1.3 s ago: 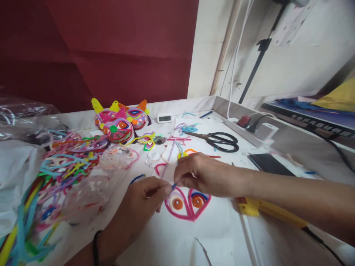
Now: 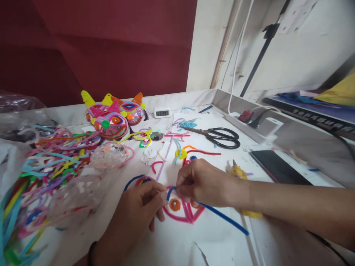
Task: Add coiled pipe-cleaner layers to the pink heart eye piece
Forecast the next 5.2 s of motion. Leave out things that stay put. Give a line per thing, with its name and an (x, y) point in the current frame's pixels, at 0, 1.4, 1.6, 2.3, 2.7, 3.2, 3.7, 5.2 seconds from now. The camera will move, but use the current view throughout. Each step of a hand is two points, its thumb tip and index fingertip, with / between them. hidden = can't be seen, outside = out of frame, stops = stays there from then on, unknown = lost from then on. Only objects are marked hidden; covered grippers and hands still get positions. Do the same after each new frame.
blue pipe cleaner: (211, 208) (176, 197) (176, 198) (191, 202) (186, 201) (179, 200) (176, 200) (197, 209)
left hand: (169, 193)/(168, 198) (164, 203)/(174, 198) (164, 202)/(173, 196) (165, 204)/(174, 204) (165, 206)/(175, 202) (165, 204)/(173, 205) (163, 204)/(173, 205) (168, 205)/(178, 209)
right hand: (185, 190)/(184, 199) (184, 199)/(180, 206) (182, 199)/(182, 207) (189, 204)/(190, 209) (190, 203)/(189, 212) (188, 201)/(192, 211) (185, 202)/(189, 208) (190, 210)/(190, 217)

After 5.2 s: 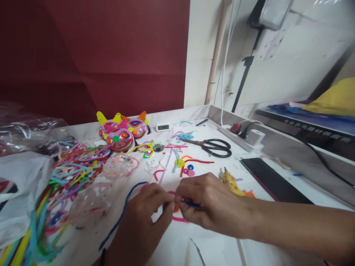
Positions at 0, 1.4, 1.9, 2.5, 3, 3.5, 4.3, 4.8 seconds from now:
blue pipe cleaner: (190, 204) (174, 165) (168, 155) (171, 154) (177, 158) (171, 155) hidden hidden
black scissors: (207, 146) (210, 142) (238, 184) (221, 196) (215, 198) (207, 197) (215, 150) (216, 150)
left hand: (168, 201)/(176, 204) (163, 179)/(163, 182) (162, 175)/(160, 182) (165, 177)/(160, 187) (168, 182)/(164, 192) (163, 176)/(160, 184) (158, 173)/(158, 173) (163, 176)/(162, 175)
right hand: (185, 205)/(184, 210) (216, 145)/(215, 138) (249, 199)/(227, 173) (237, 225)/(215, 187) (218, 225)/(212, 202) (199, 206)/(201, 198) (211, 155)/(214, 150) (216, 151)/(218, 146)

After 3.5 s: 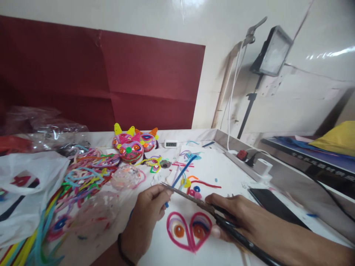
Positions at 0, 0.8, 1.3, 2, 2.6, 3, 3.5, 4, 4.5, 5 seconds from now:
blue pipe cleaner: (183, 171) hidden hidden (166, 188) stops
short blue pipe cleaner piece: hidden (171, 190) (174, 190) (176, 200) (181, 203) (179, 201) (181, 204) (178, 210) (174, 217) (171, 217)
black scissors: (219, 219) (223, 174) (224, 174) (216, 176) (221, 179) stops
left hand: (175, 192)/(171, 200) (168, 189)/(166, 188) (172, 192)/(170, 191) (175, 202)/(177, 191) (176, 206)/(179, 211) (175, 205)/(178, 213) (179, 207)/(181, 212) (168, 216)/(172, 219) (170, 219)/(171, 223) (170, 217)/(167, 225)
right hand: (210, 229)/(211, 221) (219, 178)/(222, 174) (223, 175)/(226, 170) (212, 178)/(209, 175) (189, 207)/(186, 210) stops

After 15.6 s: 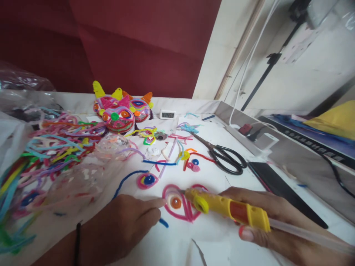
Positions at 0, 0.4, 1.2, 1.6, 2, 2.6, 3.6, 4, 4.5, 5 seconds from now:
short blue pipe cleaner piece: (163, 222) (164, 203) (185, 194) (172, 189) (172, 193) (172, 197) (177, 196) (176, 197) stops
yellow hot glue gun: (230, 208) (251, 222) (259, 235) stops
left hand: (155, 216)/(161, 221) (157, 203)/(158, 205) (182, 197)/(179, 207) (169, 188)/(170, 196) (163, 195)/(165, 200) (163, 201)/(166, 205) (166, 202)/(172, 203) (165, 202)/(172, 203) (165, 202)/(171, 204) (165, 202)/(178, 201)
right hand: (240, 225)/(228, 195) (275, 239)/(259, 215) (197, 195)/(194, 200) (183, 186)/(176, 190) (182, 188)/(176, 193) (182, 192)/(173, 197) (184, 189)/(173, 197) (190, 196)/(184, 204) (190, 198)/(187, 202) (185, 198)/(188, 204)

